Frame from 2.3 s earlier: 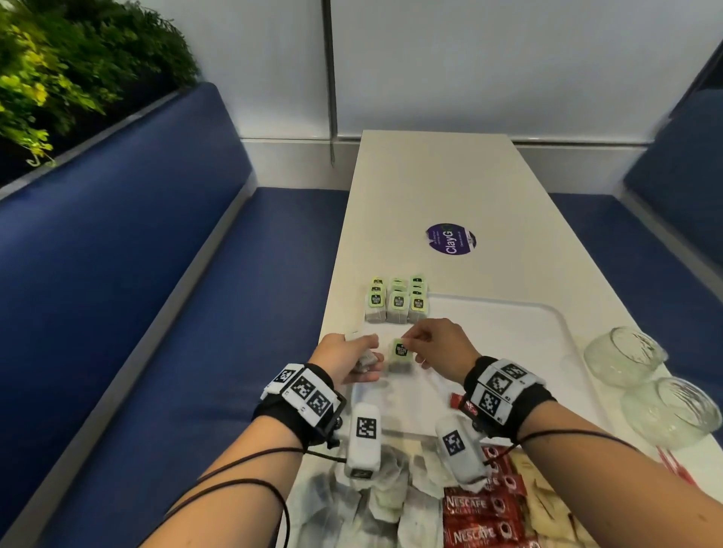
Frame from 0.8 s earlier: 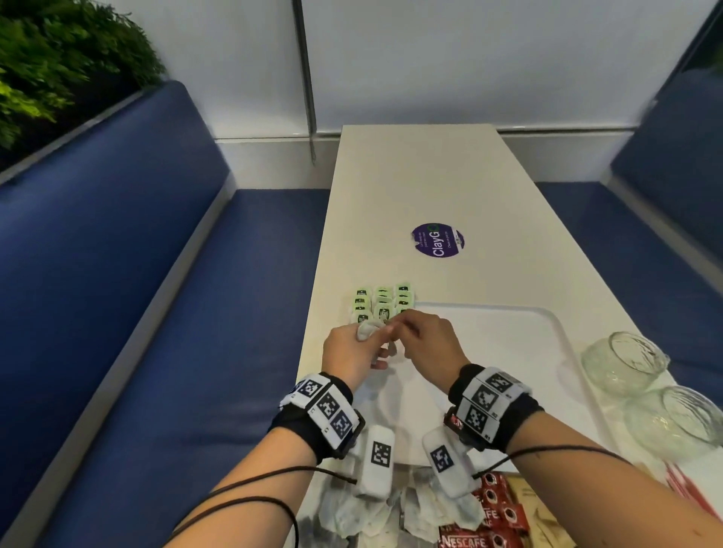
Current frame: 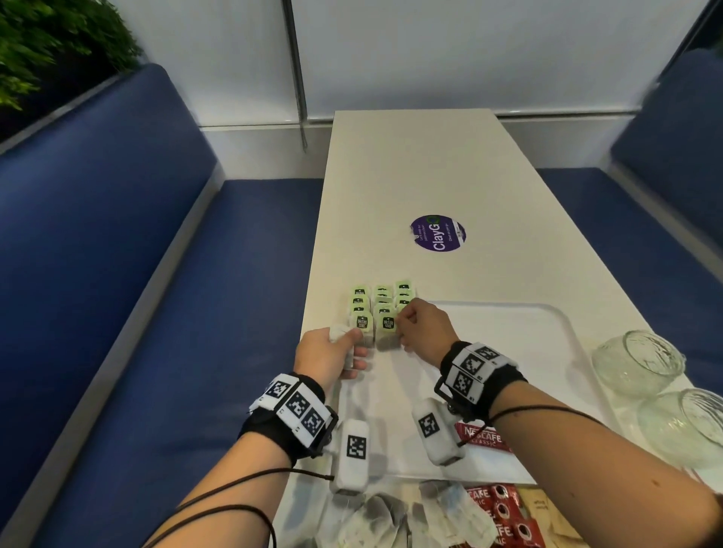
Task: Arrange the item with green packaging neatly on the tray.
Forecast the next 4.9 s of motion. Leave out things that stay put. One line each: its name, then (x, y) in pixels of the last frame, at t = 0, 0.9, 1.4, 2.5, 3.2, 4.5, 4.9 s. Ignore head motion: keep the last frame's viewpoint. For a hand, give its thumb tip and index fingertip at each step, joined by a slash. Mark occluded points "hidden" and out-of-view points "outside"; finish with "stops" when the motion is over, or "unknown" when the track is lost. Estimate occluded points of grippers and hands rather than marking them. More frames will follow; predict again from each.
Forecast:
green-tagged tea bag: hidden (394, 344) (408, 346) (406, 332) hidden hidden hidden
green-tagged tea bag: hidden hidden hidden (343, 333) (378, 341) (405, 333) (406, 331)
left hand: (356, 329)/(364, 339) (398, 337)/(400, 340) (420, 333)/(411, 358) (346, 340)/(354, 327) (399, 345)/(387, 334) (363, 343)/(366, 333) (367, 346)/(367, 335)
right hand: (403, 318)/(400, 323) (406, 326)/(411, 332) (421, 327)/(426, 340) (409, 320)/(413, 318) (385, 329)/(398, 339) (411, 352)/(410, 336) (405, 358)/(408, 343)

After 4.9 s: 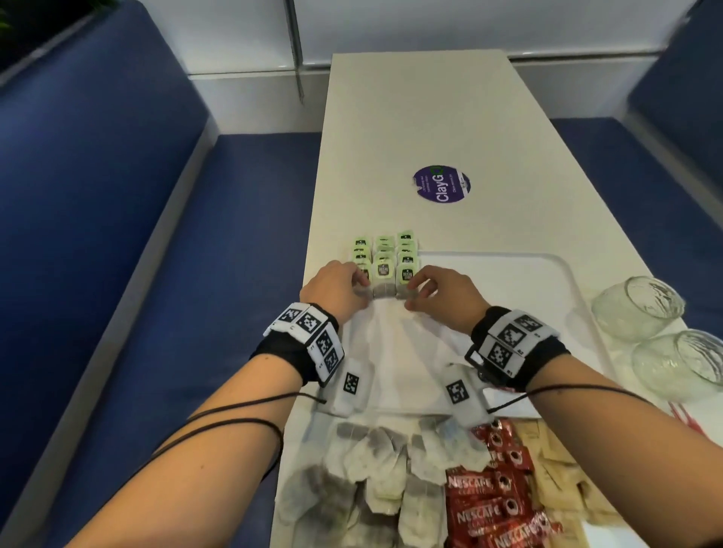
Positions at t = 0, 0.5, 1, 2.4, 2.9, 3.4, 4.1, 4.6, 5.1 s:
green-tagged tea bag: hidden hidden hidden (459, 444) (438, 394) (417, 315) hidden hidden (407, 279)
green-tagged tea bag: hidden hidden hidden (386, 407) (404, 382) (374, 314) (386, 297) (387, 301) (390, 308)
left hand: (368, 295)/(368, 284) (368, 451)/(378, 415) (374, 463)/(412, 423) (380, 409)/(382, 392) (407, 384)/(419, 368) (364, 317)/(374, 303) (384, 302)/(380, 296) (388, 280)/(391, 293) (372, 300)/(379, 305)
right hand: (405, 306)/(409, 292) (408, 417)/(407, 406) (429, 529)/(402, 480) (466, 486)/(464, 440) (444, 390)/(450, 403) (422, 301)/(422, 305) (386, 287)/(390, 287) (397, 280)/(393, 289) (396, 300)/(399, 302)

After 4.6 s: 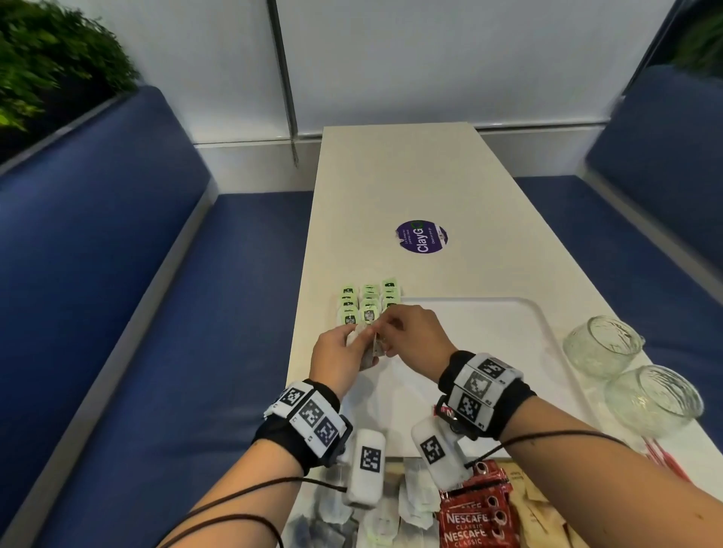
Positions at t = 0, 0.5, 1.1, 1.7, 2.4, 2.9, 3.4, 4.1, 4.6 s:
green-tagged tea bag: (372, 343) (376, 352) (372, 330) stops
green-tagged tea bag: hidden (351, 354) (342, 345) (370, 341) (366, 356) (351, 335) stops
green-tagged tea bag: hidden hidden hidden hidden hidden (316, 344) (370, 325) (386, 353) (398, 340)
left hand: (372, 324)/(376, 337) (358, 344)/(365, 349) (339, 342)/(349, 336) (383, 342)/(374, 339) (304, 335)/(309, 335) (297, 310)/(318, 329) (363, 325)/(354, 319) (384, 360)/(378, 362) (352, 346)/(354, 337)
right hand: (380, 324)/(378, 332) (381, 343)/(384, 345) (369, 317)/(376, 305) (369, 329)/(384, 334) (362, 344)/(368, 346) (339, 324)/(343, 307) (376, 316)/(388, 321) (393, 340)/(394, 336) (407, 329)/(411, 334)

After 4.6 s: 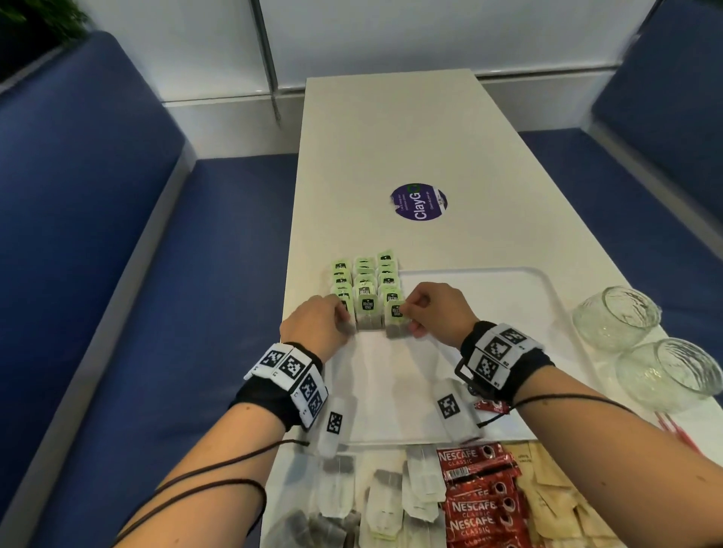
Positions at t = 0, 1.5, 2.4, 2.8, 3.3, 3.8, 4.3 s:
green-tagged tea bag: hidden hidden (413, 484) (397, 433) (398, 364) (380, 349) (368, 320)
green-tagged tea bag: hidden (382, 454) (370, 437) (383, 393) (371, 358) (362, 332) (326, 327)
left hand: (346, 328)/(348, 318) (376, 465)/(361, 459) (372, 450)/(368, 439) (392, 407)/(392, 379) (398, 347)/(394, 383) (371, 340)/(374, 355) (327, 330)/(339, 330)
right hand: (405, 307)/(410, 312) (381, 497)/(389, 465) (412, 482)/(423, 469) (399, 416)/(419, 420) (402, 353)/(418, 356) (389, 336)/(392, 338) (375, 308)/(375, 311)

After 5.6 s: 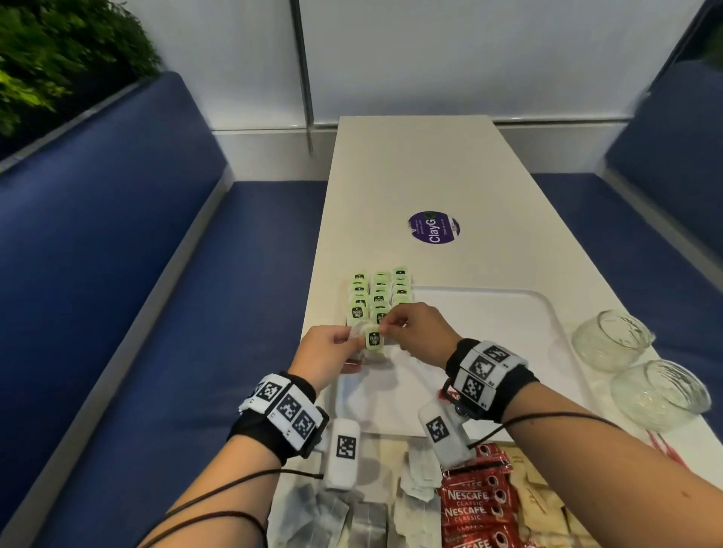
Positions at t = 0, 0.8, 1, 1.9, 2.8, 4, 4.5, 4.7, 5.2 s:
green-tagged tea bag: (374, 342) (360, 331) stops
green-tagged tea bag: hidden (338, 326) (365, 318) (384, 342) (382, 329) stops
green-tagged tea bag: hidden hidden hidden hidden hidden hidden hidden (414, 496) (420, 466)
pair of green-tagged tea bags: hidden hidden hidden hidden hidden hidden (394, 440) (375, 439) (365, 432)
left hand: (362, 338)/(366, 348) (339, 326)/(336, 329) (361, 317)/(350, 309) (356, 344)/(355, 328) (386, 341)/(380, 331) (383, 460)/(382, 460) (397, 447)/(396, 452) (381, 453)/(382, 451) (369, 439)/(380, 437)
right hand: (381, 325)/(382, 330) (358, 308)/(364, 302) (370, 307)/(380, 313) (392, 332)/(398, 337) (420, 352)/(430, 339) (407, 487)/(414, 455) (412, 505)/(412, 449) (422, 524)/(393, 468) (429, 481)/(433, 458)

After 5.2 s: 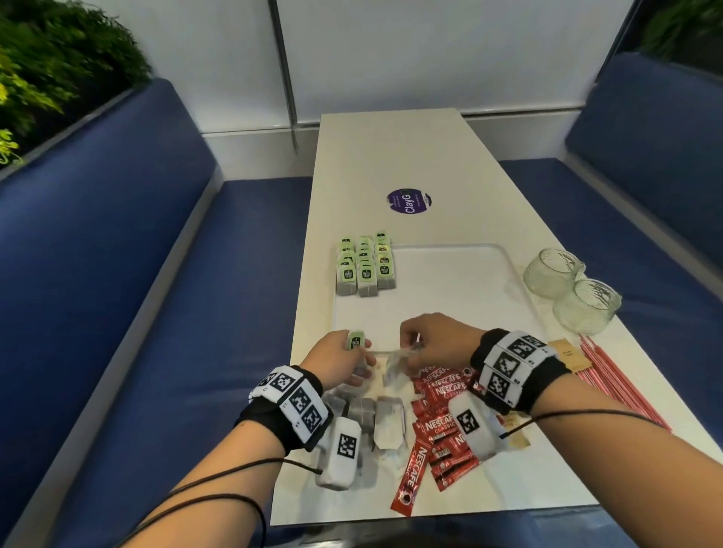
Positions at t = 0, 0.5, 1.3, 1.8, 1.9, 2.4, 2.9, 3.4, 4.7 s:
green-tagged tea bag: (400, 360) (382, 305) (373, 294) (376, 278) (383, 292) (385, 280) (384, 276) hidden hidden
green-tagged tea bag: hidden hidden hidden hidden (347, 274) (348, 274) (362, 276) (371, 298) hidden
pair of green-tagged tea bags: (356, 343) (363, 310) (349, 289) (343, 272) (336, 273) (330, 274) (339, 272) (316, 275) (330, 272)
left hand: (359, 348)/(368, 347) (367, 303)/(385, 315) (375, 294)/(376, 285) (362, 271)/(360, 273) (350, 272)/(349, 278) (337, 276)/(339, 279) (359, 276)/(358, 273) (328, 271)/(335, 284) (336, 277)/(340, 275)
right hand: (407, 368)/(410, 354) (379, 309)/(394, 307) (381, 285)/(382, 276) (379, 270)/(381, 269) (387, 283)/(391, 285) (391, 275)/(395, 273) (375, 257)/(378, 256) (371, 293)/(375, 291) (352, 251)/(351, 253)

